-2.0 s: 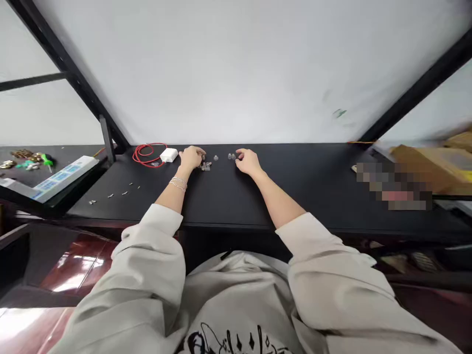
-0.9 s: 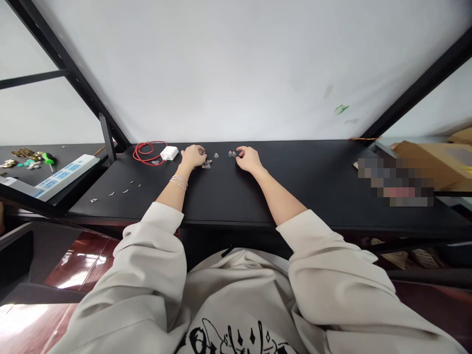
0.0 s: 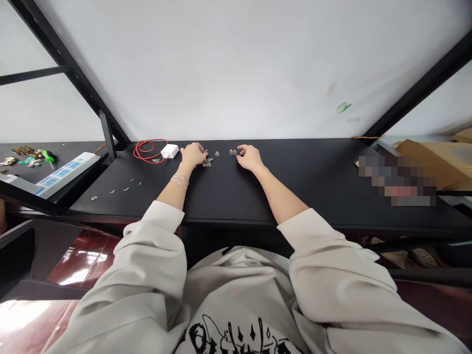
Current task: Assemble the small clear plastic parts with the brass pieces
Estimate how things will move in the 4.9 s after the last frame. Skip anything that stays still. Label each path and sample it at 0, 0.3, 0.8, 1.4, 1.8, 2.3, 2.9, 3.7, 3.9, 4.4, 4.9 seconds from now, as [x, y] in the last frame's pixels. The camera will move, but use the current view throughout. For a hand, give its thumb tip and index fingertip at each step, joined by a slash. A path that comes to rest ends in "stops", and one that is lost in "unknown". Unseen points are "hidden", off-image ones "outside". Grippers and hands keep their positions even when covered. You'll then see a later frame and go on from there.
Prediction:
clear plastic cap with brass stem: hidden hidden hidden hidden [194, 171] [197, 176] [202, 180] stops
left hand: [206, 154]/[204, 153] [207, 154]/[204, 153] [200, 150]/[200, 144] [200, 154]/[202, 153] [206, 154]/[202, 154] [213, 162]/[209, 161] [211, 157]/[210, 156] [194, 174]/[196, 164] [194, 175]/[195, 170] [197, 161]/[195, 158] [192, 161]/[190, 157]
right hand: [239, 157]/[236, 149] [238, 157]/[236, 149] [238, 157]/[236, 149] [238, 157]/[236, 149] [236, 152]/[236, 145] [234, 153]/[232, 149] [221, 165]/[218, 165] [226, 160]/[222, 160] [226, 161]/[222, 161] [210, 155]/[207, 154] [196, 156]/[195, 153]

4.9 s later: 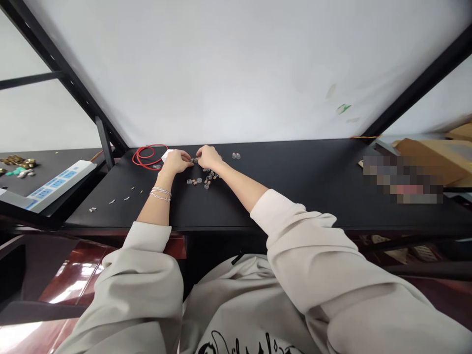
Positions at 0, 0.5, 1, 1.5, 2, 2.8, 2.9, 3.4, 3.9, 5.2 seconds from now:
left hand: [193, 166]/[190, 162] [193, 165]/[191, 162] [196, 166]/[193, 160] [206, 172]/[209, 171] [204, 167]/[204, 168] [197, 170]/[193, 166] [194, 170]/[192, 166] [192, 169]/[186, 169] [188, 158]/[184, 163] [198, 162]/[197, 161]
right hand: [196, 160]/[194, 157] [200, 162]/[196, 157] [207, 167]/[206, 165] [217, 173]/[211, 172] [225, 163]/[221, 163] [222, 171]/[218, 169] [221, 171]/[218, 169] [220, 172]/[217, 170] [220, 171]/[218, 170] [212, 166]/[214, 161]

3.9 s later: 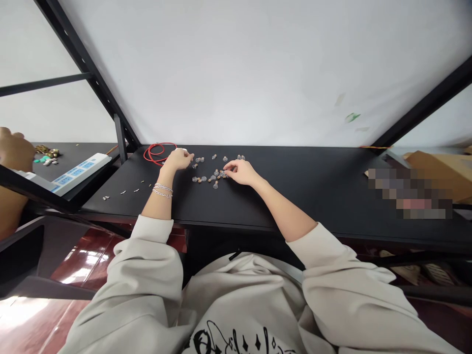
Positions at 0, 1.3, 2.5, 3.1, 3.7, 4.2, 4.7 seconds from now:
left hand: [196, 157]/[192, 162] [205, 161]/[205, 161] [205, 165]/[208, 164] [198, 171]/[198, 166] [198, 160]/[198, 155] [198, 156]/[198, 152] [213, 167]/[212, 164]
right hand: [226, 172]/[223, 171] [219, 166]/[221, 162] [207, 183]/[206, 179] [210, 171]/[210, 171] [208, 167]/[205, 167] [199, 168]/[198, 166] [221, 167]/[219, 166]

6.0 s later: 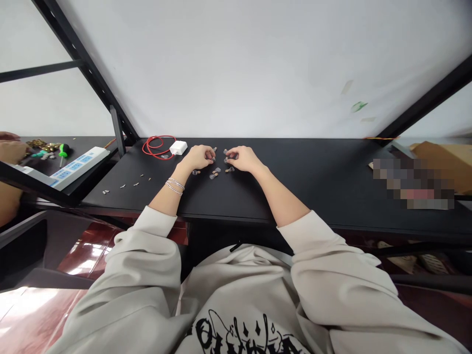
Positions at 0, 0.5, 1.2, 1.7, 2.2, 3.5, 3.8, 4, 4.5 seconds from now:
left hand: [211, 163]/[214, 158] [220, 172]/[218, 170] [204, 170]/[198, 168] [207, 166]/[205, 164] [196, 172]/[198, 168] [199, 165]/[194, 164] [197, 168]/[193, 166] [198, 169]/[193, 168] [201, 171]/[196, 172]
right hand: [228, 161]/[225, 156] [239, 164]/[232, 161] [231, 175]/[222, 172] [227, 165]/[219, 167] [204, 167]/[200, 168] [222, 179]/[216, 172] [214, 173]/[212, 169] [208, 171]/[205, 168] [208, 173]/[208, 172]

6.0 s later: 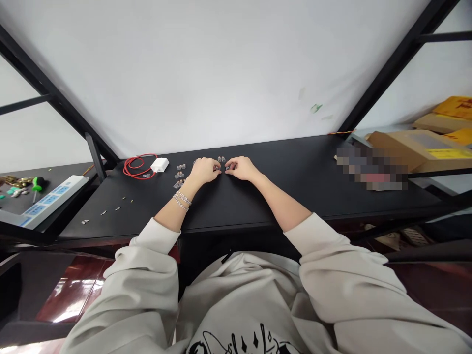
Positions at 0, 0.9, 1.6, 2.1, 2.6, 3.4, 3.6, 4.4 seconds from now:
left hand: [220, 171]/[221, 168] [176, 153]/[177, 150] [177, 159]/[178, 159] [190, 168]/[194, 166] [195, 175]/[198, 172] [195, 170]/[197, 164] [194, 168]/[194, 161] [197, 174]/[201, 173]
right hand: [227, 172]/[225, 167] [228, 172]/[225, 167] [240, 156]/[235, 158] [234, 166]/[228, 165] [228, 168]/[224, 166] stops

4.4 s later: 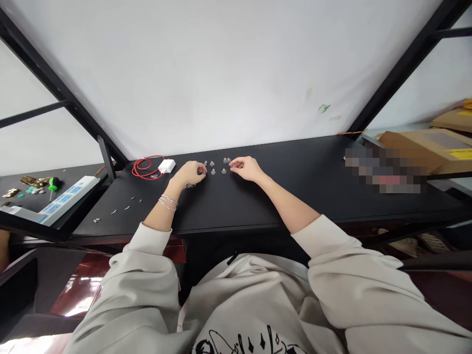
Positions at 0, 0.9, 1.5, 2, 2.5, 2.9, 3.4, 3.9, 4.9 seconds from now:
left hand: [203, 175]/[206, 174] [202, 174]/[203, 169] [200, 177]/[205, 175] [203, 177]/[205, 174] [205, 177]/[206, 174] [202, 176]/[204, 174] [203, 176]/[205, 171] [205, 164]/[207, 161] [201, 164]/[204, 162]
right hand: [232, 169]/[229, 166] [218, 167]/[215, 164] [234, 173]/[230, 171] [234, 174]/[230, 170] [233, 173]/[230, 169] [233, 173]/[230, 169] [233, 173]/[230, 169] [233, 172]/[230, 168] [238, 163]/[234, 163]

